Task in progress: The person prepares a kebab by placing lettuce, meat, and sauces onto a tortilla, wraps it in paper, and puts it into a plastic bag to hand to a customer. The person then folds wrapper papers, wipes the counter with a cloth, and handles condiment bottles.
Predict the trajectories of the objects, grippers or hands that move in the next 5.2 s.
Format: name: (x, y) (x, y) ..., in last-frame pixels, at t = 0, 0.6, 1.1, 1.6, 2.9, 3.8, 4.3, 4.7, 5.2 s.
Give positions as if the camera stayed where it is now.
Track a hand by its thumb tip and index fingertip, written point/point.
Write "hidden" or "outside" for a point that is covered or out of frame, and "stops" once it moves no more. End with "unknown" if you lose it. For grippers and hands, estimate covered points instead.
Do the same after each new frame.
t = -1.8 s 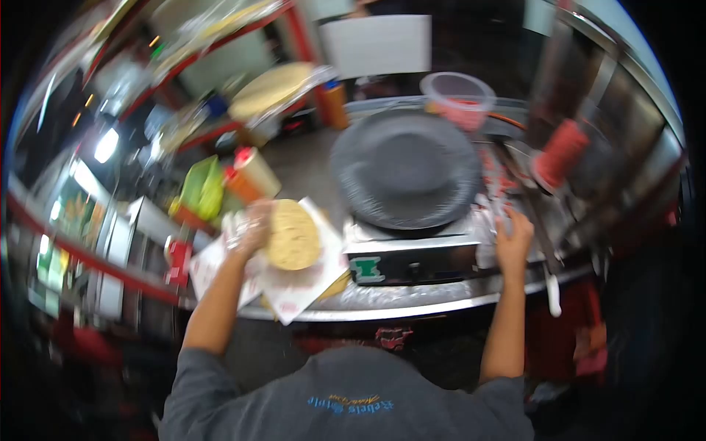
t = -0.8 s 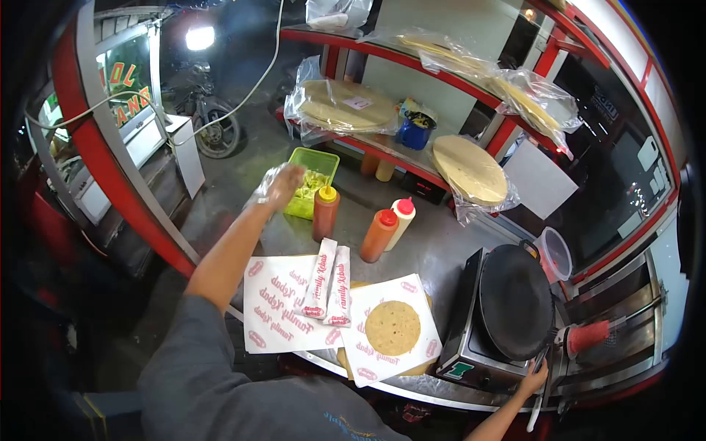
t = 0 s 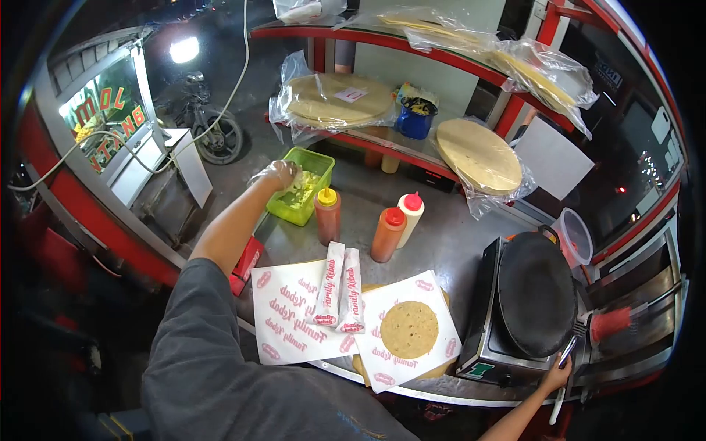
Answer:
metal tongs: (570, 346) (577, 351) (477, 367) (438, 361) (580, 350) (565, 302) (579, 307) (527, 337) (564, 326)
handful of shredded lettuce: (296, 179) (390, 306) (410, 322) stops
small portion of red meat slices: hidden hidden hidden hidden hidden (553, 278) (576, 280) (495, 300) (407, 343)
left hand: (298, 175)/(293, 174) (390, 298)/(394, 287) (418, 316)/(409, 314) (419, 331)/(420, 314) (387, 374)/(389, 356) (383, 332)/(382, 314) (375, 341)/(375, 320) (403, 359)/(393, 319) (396, 347)/(395, 320)
right hand: (561, 354)/(569, 356) (566, 356)/(573, 359) (472, 394)/(490, 377) (436, 383)/(452, 371) (564, 366)/(566, 360) (559, 313)/(557, 312) (574, 317)/(576, 312) (537, 358)/(540, 342) (563, 362)/(571, 345)

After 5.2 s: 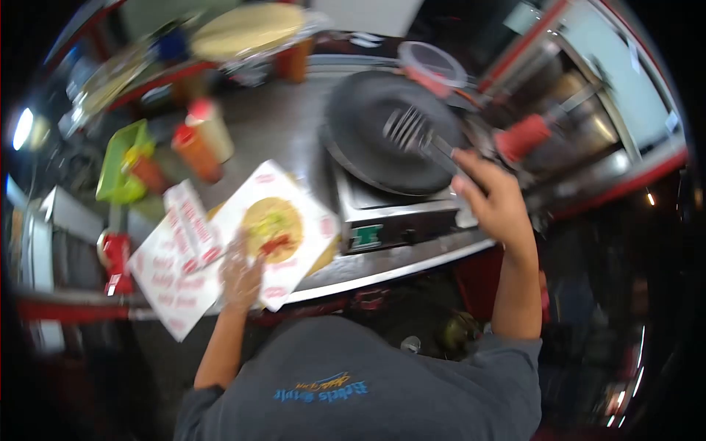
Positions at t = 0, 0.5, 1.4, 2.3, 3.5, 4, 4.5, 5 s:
metal tongs: (428, 143) (496, 155) (480, 162) (478, 169) (282, 244) (341, 246) (339, 248) (360, 224)
larger portion of red meat slices: hidden (476, 155) (448, 142) (446, 149) (277, 234) (277, 234) (280, 239) (273, 236)
left hand: (263, 255)/(244, 229) (261, 255)/(247, 232) (259, 252)/(248, 237) (247, 253)/(235, 234) (260, 260)/(250, 239) (260, 217)/(261, 207) (287, 238)/(279, 226) (265, 239)/(269, 225)
right hand: (454, 189)/(457, 164) (487, 170)/(485, 171) (466, 174)/(468, 171) (467, 180)/(471, 175) (334, 254)/(326, 232) (354, 262)/(352, 241) (347, 266)/(343, 246) (387, 250)/(390, 227)

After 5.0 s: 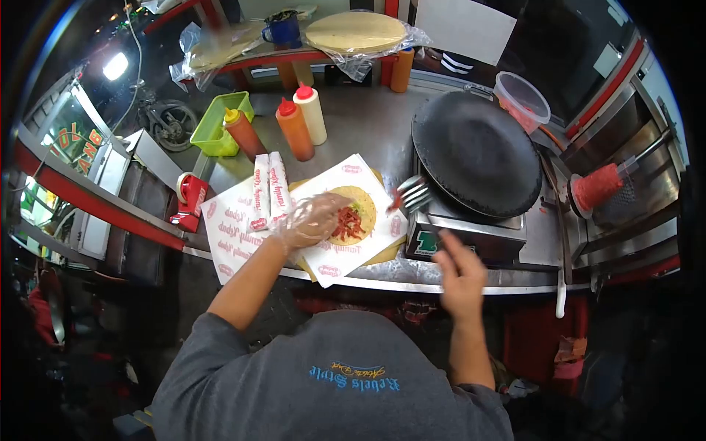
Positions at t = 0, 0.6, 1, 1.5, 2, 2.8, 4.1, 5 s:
metal tongs: (424, 214) (552, 220) (543, 201) (528, 178) (576, 205) (537, 225) stops
few red meat scraps: hidden (566, 202) (566, 202) (510, 142) hidden hidden hidden hidden
red sauce bottle with yellow cap: (244, 135) (244, 135) (244, 135) (244, 135) (244, 135) (224, 166) (219, 153) (245, 135)
white mayonnaise bottle with red cap: (311, 115) (311, 115) (311, 115) (311, 115) (311, 115) (311, 115) (311, 115) (333, 241)
left hand: (337, 216)/(344, 205) (317, 226)/(314, 221) (331, 218)/(328, 209) (305, 237)/(301, 230) (306, 225)/(307, 215) (216, 185)/(212, 165) (223, 153)/(213, 137) (313, 274)/(329, 267)
right hand: (443, 254)/(451, 233) (553, 238)/(559, 234) (551, 218)/(555, 217) (533, 216)/(542, 199) (553, 230)/(559, 223) (390, 233)/(369, 212) (306, 169)/(311, 154) (347, 246)/(340, 226)

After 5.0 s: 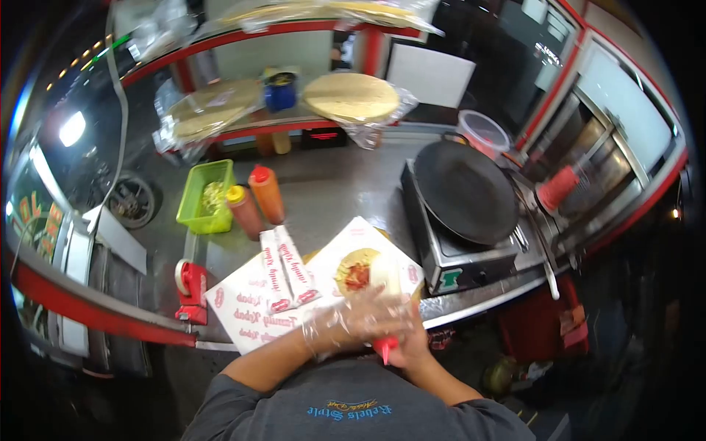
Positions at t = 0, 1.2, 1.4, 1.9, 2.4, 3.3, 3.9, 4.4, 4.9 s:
white mayonnaise bottle with red cap: (385, 303) (529, 300) (554, 308) (554, 285) (458, 252) (386, 245) (408, 273) (402, 259) (389, 246)
left hand: (383, 336)/(409, 325) (457, 346)/(460, 335) (452, 351)/(456, 340) (404, 359)/(410, 348) (316, 368)/(320, 359) (337, 324)/(332, 305) (339, 307)/(333, 294) (337, 313)/(321, 290) (341, 312)/(339, 300)
right hand: (401, 303)/(381, 288) (518, 307)/(532, 305) (536, 301)/(546, 302) (563, 294)/(555, 281) (442, 251)/(439, 229) (399, 227)/(402, 212) (423, 264)/(431, 237) (405, 247)/(414, 232) (385, 241)/(394, 226)

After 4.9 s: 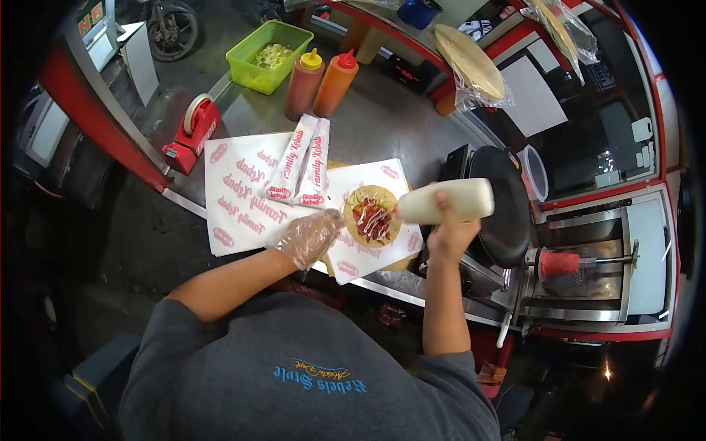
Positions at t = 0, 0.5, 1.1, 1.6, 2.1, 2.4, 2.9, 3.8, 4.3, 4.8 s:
small round tortilla: (372, 216) (372, 216) (372, 216) (372, 216) (372, 216) (372, 216) (372, 216) (372, 216) (387, 219) (385, 217)
white mayonnaise bottle with red cap: (445, 203) (463, 232) (433, 200) (454, 204) (459, 225) (454, 203) (392, 143) (346, 102) stops
white printed wrapper paper: (370, 219) (370, 219) (370, 219) (370, 219) (370, 219) (370, 219) (370, 219) (368, 219) (364, 216) (377, 239)
left hand: (335, 236)/(338, 223) (325, 260)/(320, 255) (337, 237)/(334, 203) (339, 237)/(334, 199) (310, 284)/(315, 270) (347, 239)/(346, 226) (297, 307)/(297, 301) (360, 209)/(360, 206) (367, 223)/(364, 215) (377, 234)/(385, 225)
right hand: (433, 197)/(446, 189) (451, 223)/(471, 207) (422, 193)/(442, 187) (436, 192)/(449, 189) (439, 208)/(457, 201) (438, 190)/(450, 187) (399, 124)/(411, 137) (397, 171)/(405, 168) (389, 170)/(399, 171) (399, 208)/(405, 206)

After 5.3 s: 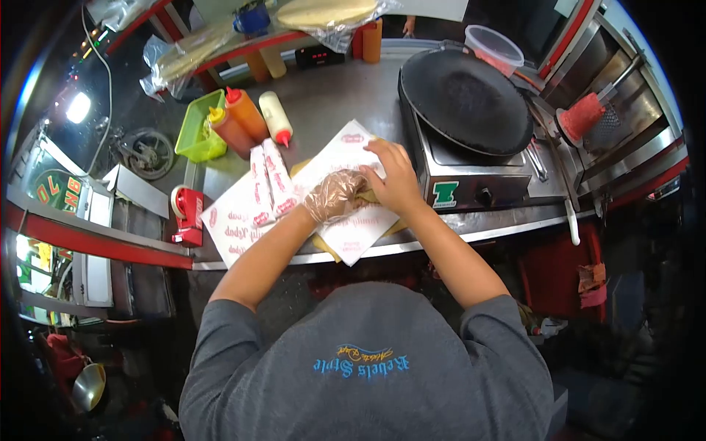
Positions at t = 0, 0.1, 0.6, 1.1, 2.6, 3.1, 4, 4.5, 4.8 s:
small round tortilla: (362, 190) (361, 200) (355, 220) (350, 218) hidden hidden hidden hidden hidden
left hand: (364, 204)/(367, 186) (358, 212)/(360, 194) (345, 238)/(350, 221) (342, 236)/(345, 222) (337, 208)/(327, 198) (323, 238)/(319, 228) (333, 229)/(318, 225) (339, 232)/(337, 220) (335, 217)/(332, 210)
right hand: (362, 174)/(367, 155) (359, 220)/(359, 200) (360, 244)/(354, 237) (347, 196)/(346, 198) (363, 203)/(358, 197) (367, 229)/(355, 217) (365, 229)/(355, 218) (365, 229)/(357, 217) (361, 217)/(359, 204)

